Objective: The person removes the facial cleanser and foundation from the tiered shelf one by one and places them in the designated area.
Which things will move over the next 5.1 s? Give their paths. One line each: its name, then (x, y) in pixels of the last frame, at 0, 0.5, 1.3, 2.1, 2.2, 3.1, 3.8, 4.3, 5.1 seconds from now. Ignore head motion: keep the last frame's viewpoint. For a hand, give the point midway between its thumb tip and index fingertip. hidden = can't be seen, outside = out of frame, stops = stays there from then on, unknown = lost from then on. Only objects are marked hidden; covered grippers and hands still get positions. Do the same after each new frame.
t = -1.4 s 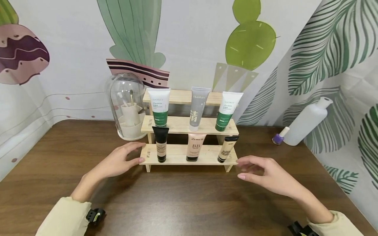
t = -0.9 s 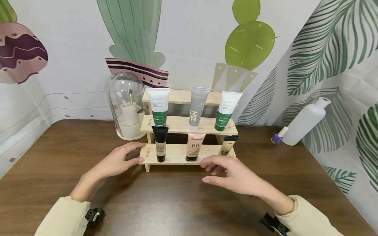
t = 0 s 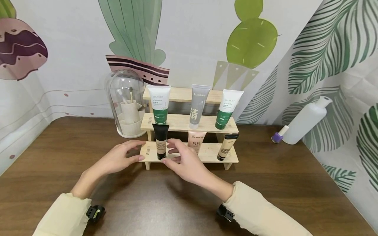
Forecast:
black and beige foundation tube: (161, 142) (161, 141) (161, 146) (198, 167) (206, 167) (257, 151) (246, 139) (242, 135) (241, 136)
right hand: (165, 151) (160, 145) (161, 151) (199, 173) (206, 173) (258, 156) (250, 140) (245, 136) (242, 135)

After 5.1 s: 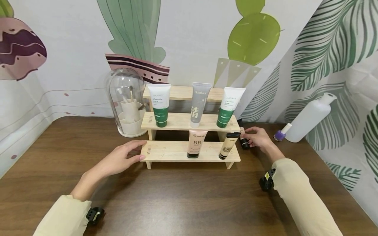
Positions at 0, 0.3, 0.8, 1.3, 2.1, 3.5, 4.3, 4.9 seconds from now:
right hand: (244, 133) (245, 133) (248, 136) (253, 139) (258, 143) (219, 165) (201, 152) (197, 148)

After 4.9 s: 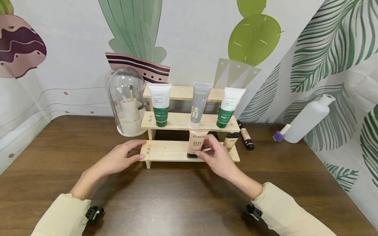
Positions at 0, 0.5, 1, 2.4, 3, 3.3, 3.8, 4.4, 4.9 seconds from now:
pink BB cream tube: (196, 144) (196, 145) (199, 149) (252, 154) (264, 140) (262, 137) (259, 136) (256, 138) (256, 138)
right hand: (197, 147) (197, 148) (201, 154) (254, 160) (268, 143) (266, 139) (263, 137) (261, 137) (261, 140)

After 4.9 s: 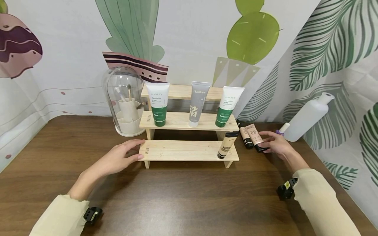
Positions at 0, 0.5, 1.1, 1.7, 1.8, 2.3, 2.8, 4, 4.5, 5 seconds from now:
right hand: (260, 139) (259, 139) (258, 137) (259, 138) (259, 138) (258, 137) (242, 145) (229, 153) stops

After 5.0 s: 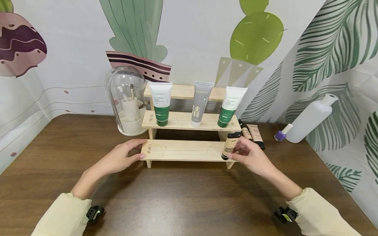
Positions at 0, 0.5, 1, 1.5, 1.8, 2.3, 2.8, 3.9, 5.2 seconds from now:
yellow-beige foundation tube with black ends: (230, 146) (237, 147) (244, 146) (258, 142) (266, 140) (271, 139) (269, 140) (265, 138) (265, 137)
right hand: (231, 153) (238, 153) (246, 153) (260, 147) (268, 144) (274, 142) (271, 143) (269, 139) (269, 138)

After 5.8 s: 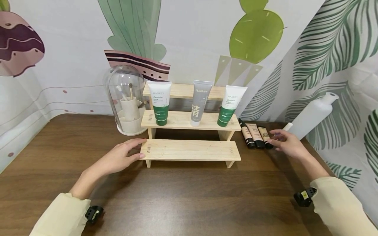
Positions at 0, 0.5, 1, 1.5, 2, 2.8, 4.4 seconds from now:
right hand: (270, 136) (258, 133) (244, 137) (233, 141) (220, 139) (187, 133) (162, 109)

